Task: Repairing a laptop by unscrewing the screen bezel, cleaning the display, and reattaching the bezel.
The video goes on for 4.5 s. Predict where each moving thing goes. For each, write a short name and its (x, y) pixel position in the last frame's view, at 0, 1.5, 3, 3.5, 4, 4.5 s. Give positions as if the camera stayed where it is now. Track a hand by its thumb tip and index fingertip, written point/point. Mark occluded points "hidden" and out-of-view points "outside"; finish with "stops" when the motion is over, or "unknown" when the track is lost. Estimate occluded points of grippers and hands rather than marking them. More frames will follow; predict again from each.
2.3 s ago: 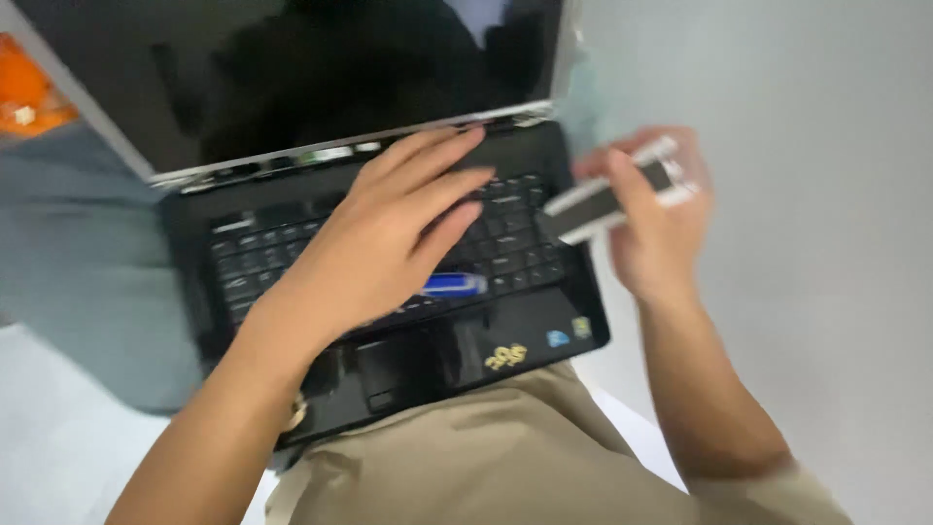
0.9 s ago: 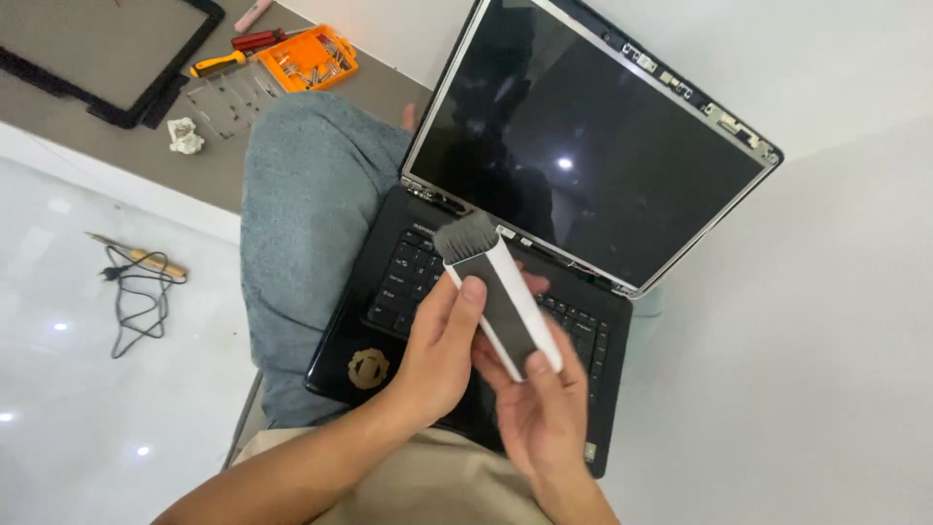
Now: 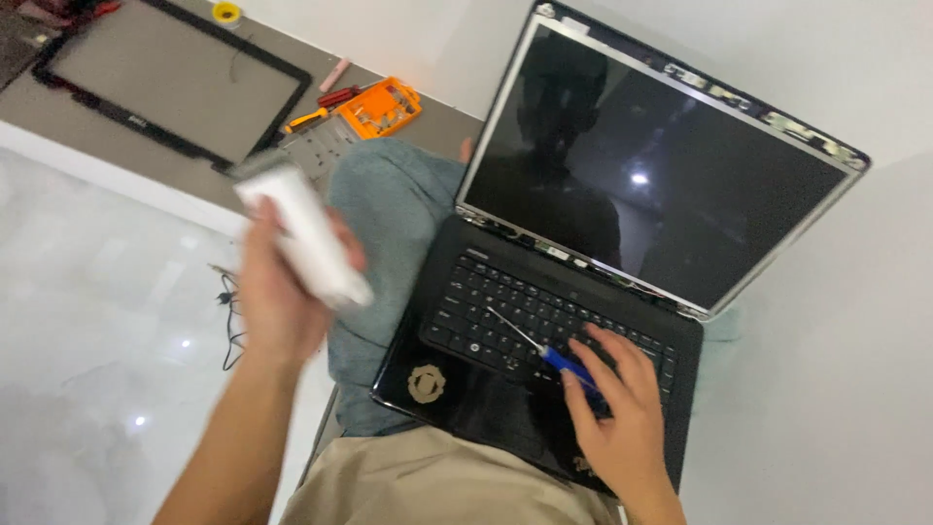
white and gray cleaning brush: (303, 235) (176, 174) (272, 113) stops
blue-handled screwdriver: (551, 356) (745, 411) (711, 435) (721, 464) (737, 461) (714, 447)
left hand: (265, 204)/(320, 203) (187, 181)/(162, 197) (304, 186)/(313, 196) (400, 419)/(395, 316) (410, 411)/(406, 314) (413, 416)/(404, 316)
right hand: (567, 374)/(568, 343) (732, 424)/(738, 408) (692, 434)/(704, 415) (694, 456)/(703, 411) (712, 453)/(710, 413) (697, 454)/(703, 413)

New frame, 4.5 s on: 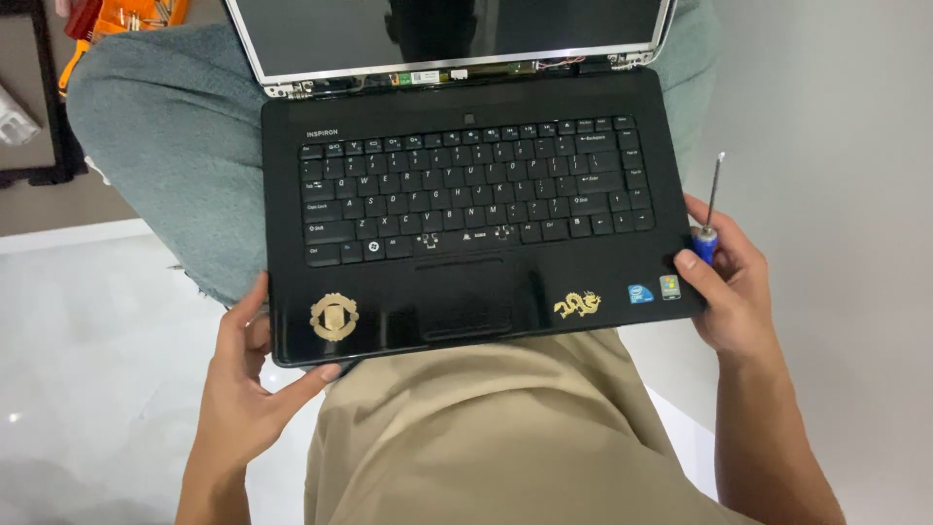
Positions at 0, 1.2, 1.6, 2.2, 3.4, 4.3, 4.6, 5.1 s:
blue-handled screwdriver: (706, 233) (669, 257) (675, 251) (682, 244) (712, 237) (683, 230) (729, 199) (718, 146)
black Dell laptop: (464, 102) (475, 106) (483, 91) (485, 98) (513, 131) (492, 132) (483, 117) (466, 102)
black screen bezel: (23, 88) (23, 88) (23, 88) (23, 88) outside outside outside outside
left hand: (333, 373)/(264, 276) outside outside outside (96, 149)/(79, 149) outside outside (482, 149)/(455, 125)
right hand: (680, 255)/(683, 199) (639, 269)/(651, 218) unknown

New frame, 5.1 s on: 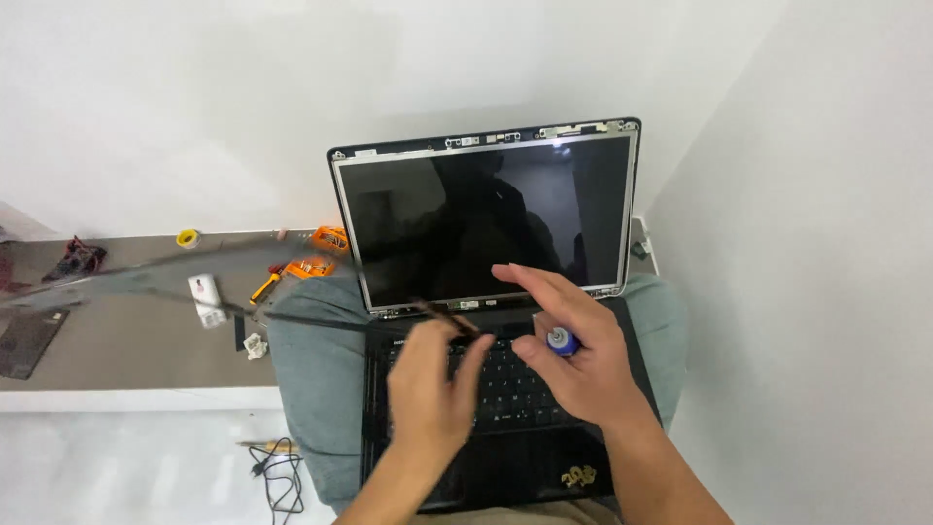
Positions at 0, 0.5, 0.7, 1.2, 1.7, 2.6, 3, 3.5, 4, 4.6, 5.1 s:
blue-handled screwdriver: (560, 340) (590, 266) (619, 257) (629, 257) (656, 255) (669, 271) (661, 268) (659, 273) (658, 272) (660, 272) (667, 273)
black screen bezel: (233, 280) (382, 231) (425, 240) (444, 229) (491, 201) (494, 203) (489, 205) (487, 206) (489, 219) (491, 244) (491, 239)
left hand: (488, 342)/(474, 332) (553, 365)/(525, 298) (473, 351)/(475, 309) (300, 279)/(298, 255) (337, 245)/(323, 220) (342, 260)/(328, 237) (348, 262)/(331, 241) (346, 259)/(327, 234) (379, 307)/(329, 247) stops
right hand: (519, 336)/(510, 272) (554, 267)/(552, 261) (587, 254)/(584, 257) (603, 259)/(602, 254) (626, 252)/(640, 228) (632, 256)/(659, 231) (627, 257)/(648, 232) (629, 257)/(647, 232) (626, 256)/(651, 232) (628, 257)/(652, 234) (634, 258)/(669, 233)

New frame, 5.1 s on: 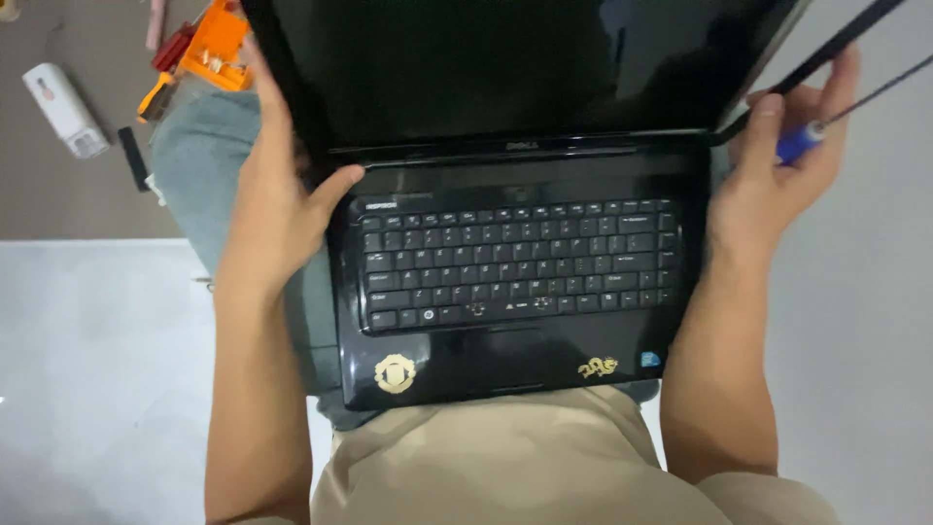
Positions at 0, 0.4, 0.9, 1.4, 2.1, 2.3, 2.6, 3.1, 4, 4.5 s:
blue-handled screwdriver: (818, 130) (813, 136) (798, 122) (800, 122) (746, 134) (741, 131) (741, 130) (777, 135) (767, 135) (754, 138)
black screen bezel: (539, 44) (528, 35) (527, 14) outside outside (517, 2) outside outside outside (522, 33)
left hand: (358, 165)/(242, 45) (363, 172)/(271, 55) (361, 177)/(275, 55) (360, 175)/(284, 47) (350, 175)/(271, 59) (348, 175)/(278, 59) (352, 177)/(279, 58) (352, 177)/(278, 63) (354, 178)/(287, 60) (358, 183)/(294, 72)
right hand: (770, 98)/(852, 56) (766, 110)/(838, 58) (751, 108)/(798, 71) (753, 110)/(797, 75) (690, 154)/(734, 134) (687, 157)/(738, 121) (686, 156)/(717, 134) (715, 149)/(727, 154) (713, 147)/(732, 158) (678, 161)/(741, 149)

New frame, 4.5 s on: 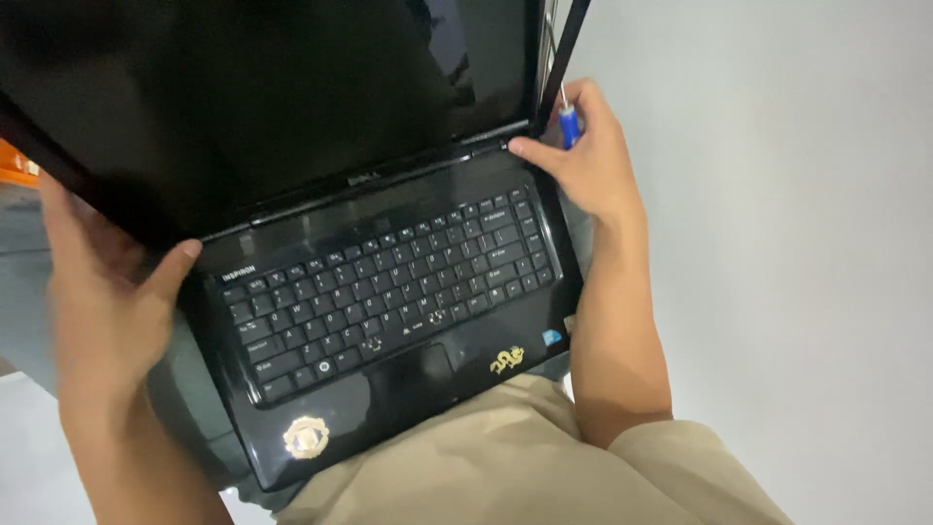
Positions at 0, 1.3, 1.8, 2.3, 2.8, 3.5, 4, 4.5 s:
blue-handled screwdriver: (567, 111) (577, 90) (580, 112) (585, 96) (580, 96) stops
black screen bezel: (313, 58) (347, 75) (354, 45) (313, 17) (324, 16) outside (298, 14) (293, 11)
left hand: (193, 247)/(53, 152) (210, 243)/(156, 187) (230, 242)/(145, 146) (220, 244)/(95, 139) outside outside outside outside
right hand: (513, 145)/(560, 123) (543, 128)/(545, 98) (541, 137)/(557, 130) (545, 135)/(562, 131) (535, 138)/(547, 122) (531, 126)/(548, 119) (529, 128)/(548, 120) (529, 126)/(544, 105)

